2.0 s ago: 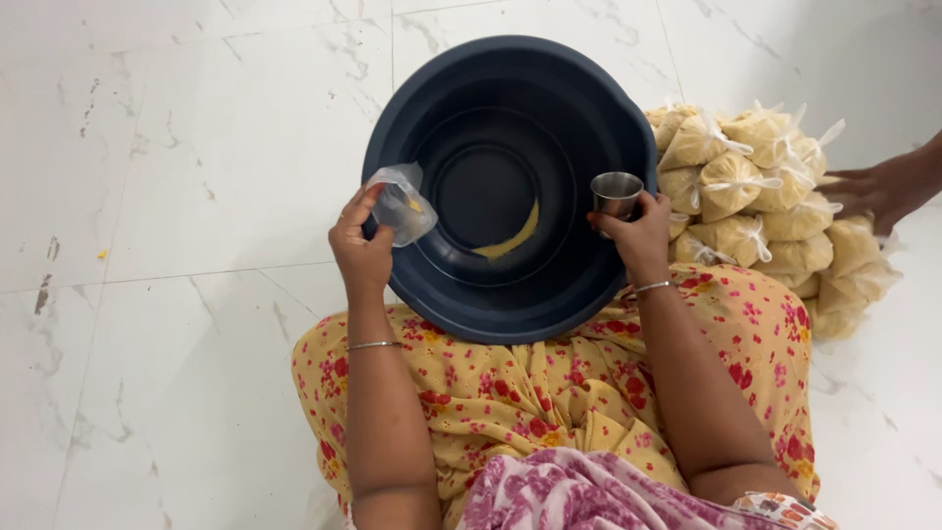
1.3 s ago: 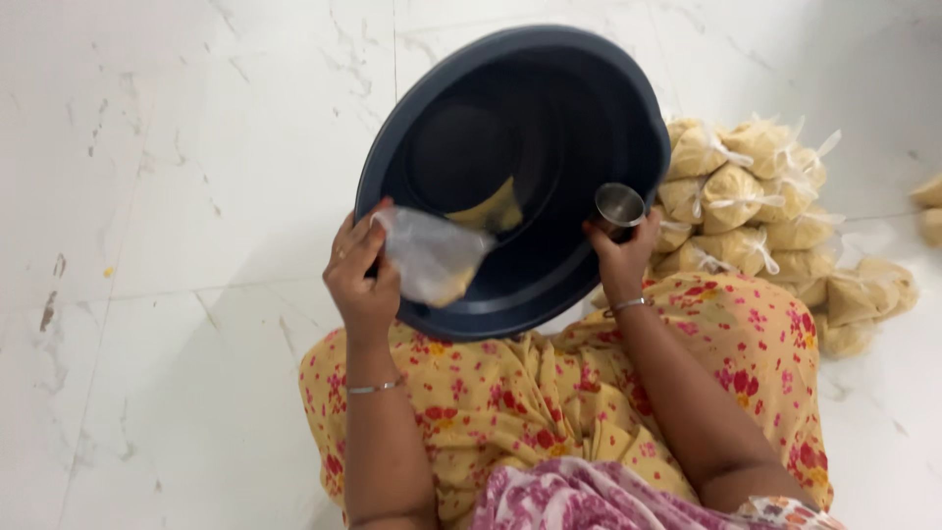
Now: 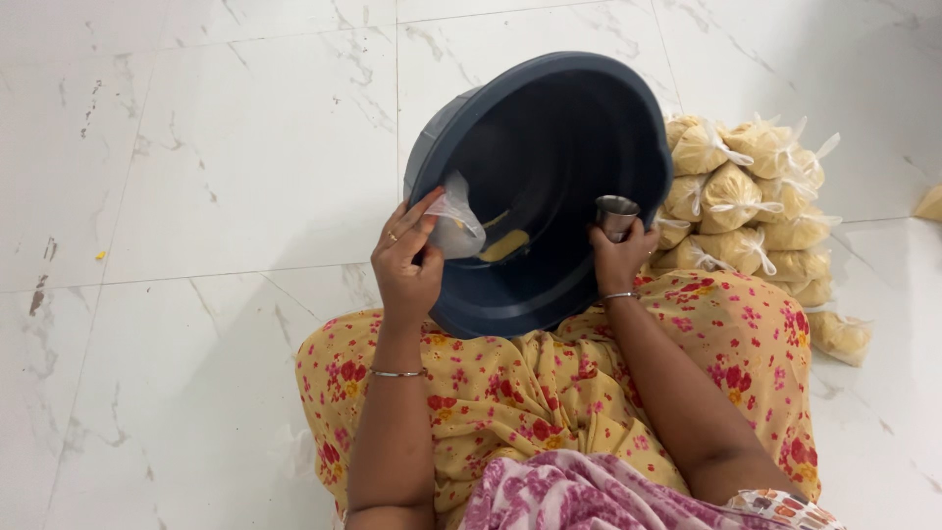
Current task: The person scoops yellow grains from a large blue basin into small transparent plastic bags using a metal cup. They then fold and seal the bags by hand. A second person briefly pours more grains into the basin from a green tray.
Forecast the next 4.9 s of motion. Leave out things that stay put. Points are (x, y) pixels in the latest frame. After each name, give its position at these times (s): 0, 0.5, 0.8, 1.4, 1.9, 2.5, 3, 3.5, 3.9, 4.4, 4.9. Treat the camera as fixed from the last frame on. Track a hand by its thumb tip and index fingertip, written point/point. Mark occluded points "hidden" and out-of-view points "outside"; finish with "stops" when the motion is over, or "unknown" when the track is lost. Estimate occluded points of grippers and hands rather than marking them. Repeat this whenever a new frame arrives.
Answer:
large blue plastic basin: (539, 194) (533, 193) (530, 192) (521, 192) (508, 192) (539, 223) stops
small transparent plastic bag: (455, 221) (474, 217) (477, 221) (473, 220) (414, 209) (453, 240) (508, 271) (505, 257) (511, 266) (515, 274) (512, 267)
small steel cup: (615, 216) (548, 223) (525, 233) (534, 235) (545, 239) (572, 218) (565, 210) (541, 227) (542, 223) (543, 221) (538, 235)
left hand: (426, 236)/(443, 211) (440, 237)/(461, 206) (447, 237)/(466, 207) (444, 242)/(462, 203) (402, 233)/(396, 185) (436, 247)/(434, 226) (486, 268)/(490, 229) (493, 275)/(498, 224) (499, 280)/(502, 225) (507, 287)/(512, 231) (495, 279)/(512, 224)
right hand: (591, 225)/(621, 220) (565, 239)/(557, 203) (531, 225)/(522, 210) (479, 259)/(468, 232) (552, 266)/(537, 225) (572, 245)/(572, 200) (564, 233)/(572, 186) (556, 241)/(532, 210) (550, 233)/(526, 219) (543, 244)/(522, 223) (556, 248)/(536, 213)

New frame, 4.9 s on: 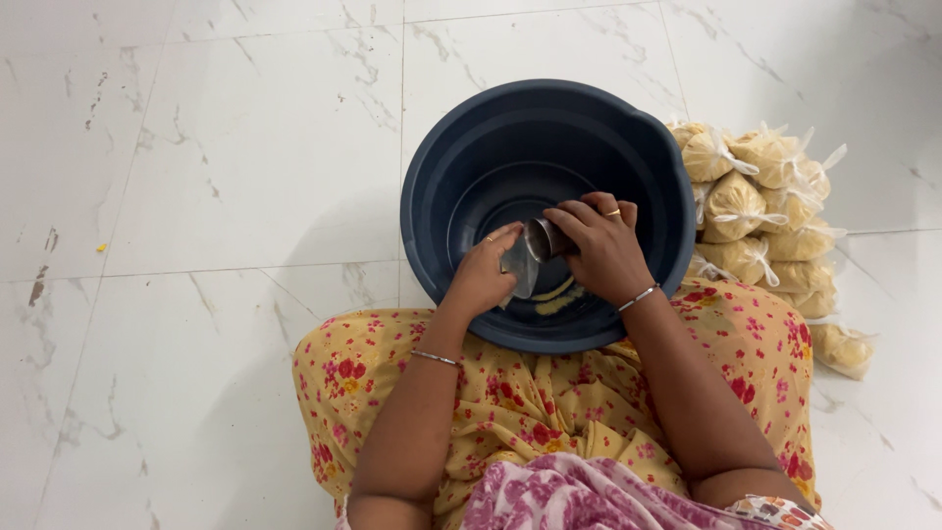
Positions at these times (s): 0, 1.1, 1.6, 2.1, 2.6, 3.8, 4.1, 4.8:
small transparent plastic bag: (521, 268) (503, 248) (502, 243) (503, 241) (506, 242) stops
small steel cup: (549, 237) (547, 285) (551, 282) (558, 287) (564, 281) (564, 268) (562, 271) (549, 280)
left hand: (504, 279)/(522, 226) (498, 264)/(486, 201) (497, 264)/(484, 196) (495, 257)/(488, 198) (497, 261)/(489, 199) (497, 267)/(491, 206) (496, 265)/(494, 203) (497, 265)/(498, 207)
right hand: (566, 251)/(548, 215) (565, 310)/(530, 260) (569, 300)/(562, 284) (582, 291)/(573, 287) (583, 284)/(586, 287) (578, 306)/(571, 284) (580, 304)/(568, 286) (572, 272)/(564, 259)

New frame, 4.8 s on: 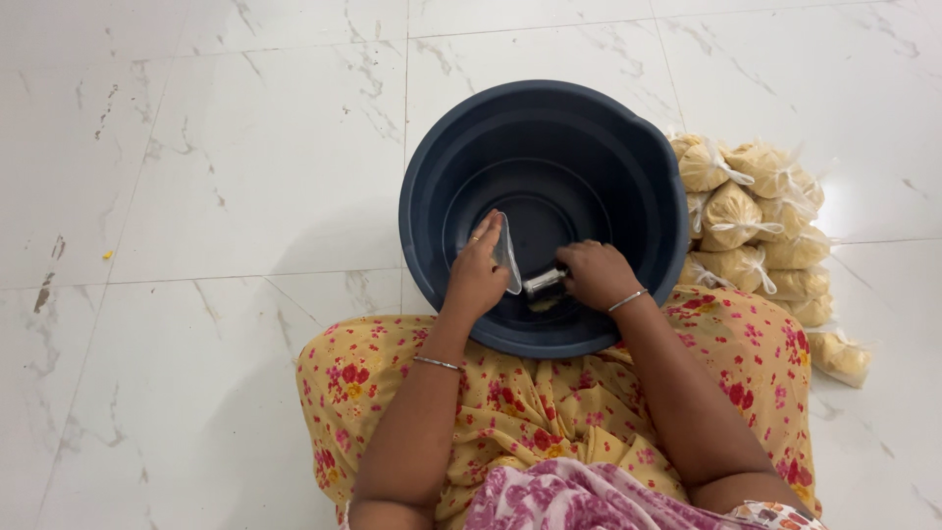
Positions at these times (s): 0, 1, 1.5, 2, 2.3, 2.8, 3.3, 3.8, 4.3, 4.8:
small transparent plastic bag: (506, 255) (520, 260) (517, 264) (518, 263) (509, 262) (489, 249) (498, 255) (459, 216) (461, 247) (464, 241)
small steel cup: (546, 286) hidden hidden hidden hidden (541, 293) (541, 293) (541, 293) (541, 293) (522, 290)
left hand: (495, 271)/(497, 214) (493, 255)/(491, 235) (487, 240)/(488, 229) (485, 264)/(499, 238) (480, 265)/(487, 236) (463, 250)/(469, 214) (470, 260)/(491, 215) (432, 229)/(433, 188) (428, 254)/(432, 209) (431, 244)/(442, 204)
right hand: (568, 277)/(561, 265) (542, 266)/(544, 262) (553, 268)/(545, 266) (544, 262)/(547, 256) (542, 279)/(535, 275) (550, 262)/(550, 214) (534, 293)/(525, 233) (552, 239)/(543, 197) (567, 294)/(533, 251) (534, 308)/(520, 277)

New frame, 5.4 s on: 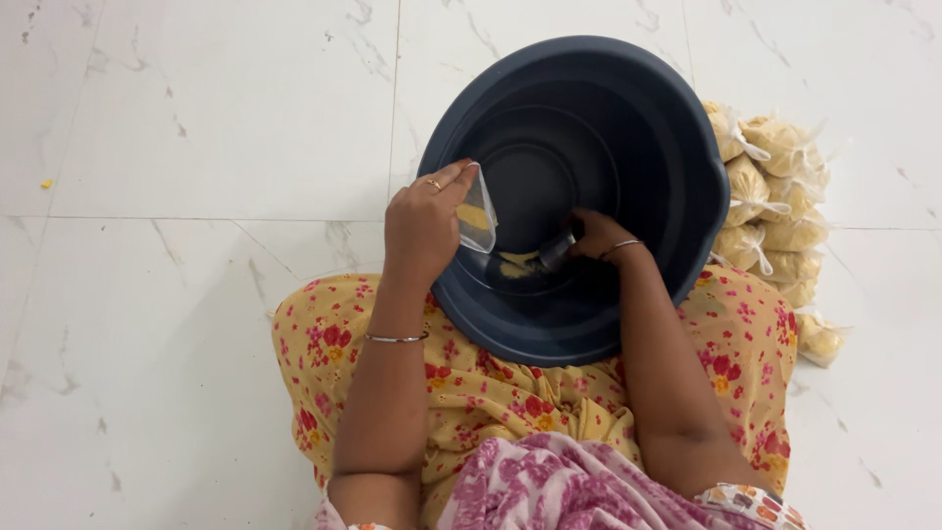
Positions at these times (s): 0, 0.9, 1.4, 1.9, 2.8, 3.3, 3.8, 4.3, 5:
small steel cup: (556, 250) (537, 270) (518, 266) (531, 271) (515, 248) (510, 252) (522, 259) (515, 253) (512, 250)
right hand: (568, 256)/(565, 218) (554, 283)/(540, 247) (531, 279)/(520, 249) (547, 280)/(534, 251) (517, 263)/(512, 227) (527, 273)/(507, 253) (543, 261)/(542, 254) (524, 265)/(533, 264) (516, 276)/(516, 269)

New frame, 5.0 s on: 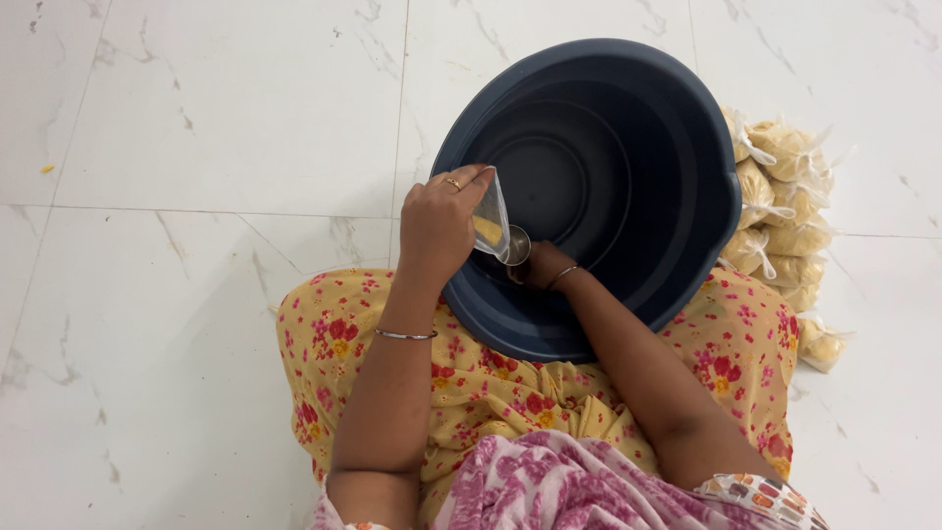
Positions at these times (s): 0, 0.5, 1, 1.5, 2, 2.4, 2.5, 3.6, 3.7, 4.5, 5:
right hand: (517, 273)/(517, 266) (551, 268)/(552, 257) (555, 245)/(548, 232) (543, 244)/(533, 229) (532, 248)/(521, 242) (533, 242)/(527, 232) (531, 243)/(526, 233) (551, 229)/(546, 214) (538, 237)/(535, 222) (528, 265)/(520, 240) (545, 262)/(550, 258)

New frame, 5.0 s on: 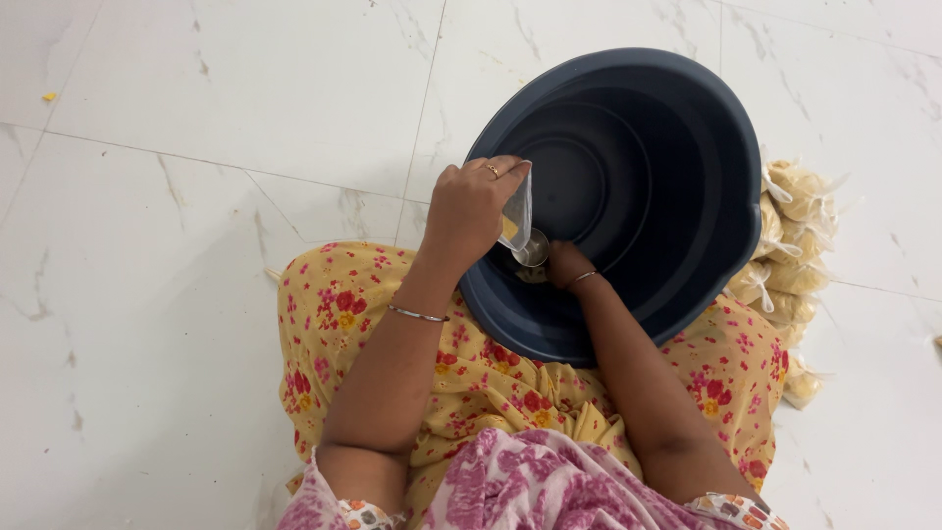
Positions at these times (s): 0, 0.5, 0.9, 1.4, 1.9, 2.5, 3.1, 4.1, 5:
right hand: (544, 266)/(550, 263) (537, 278)/(543, 266) (521, 274)/(530, 262) (556, 281)/(560, 269) (587, 232)/(592, 218) (557, 239)/(554, 232) (571, 268)/(564, 261) (547, 287)/(546, 274) (581, 249)/(582, 244)

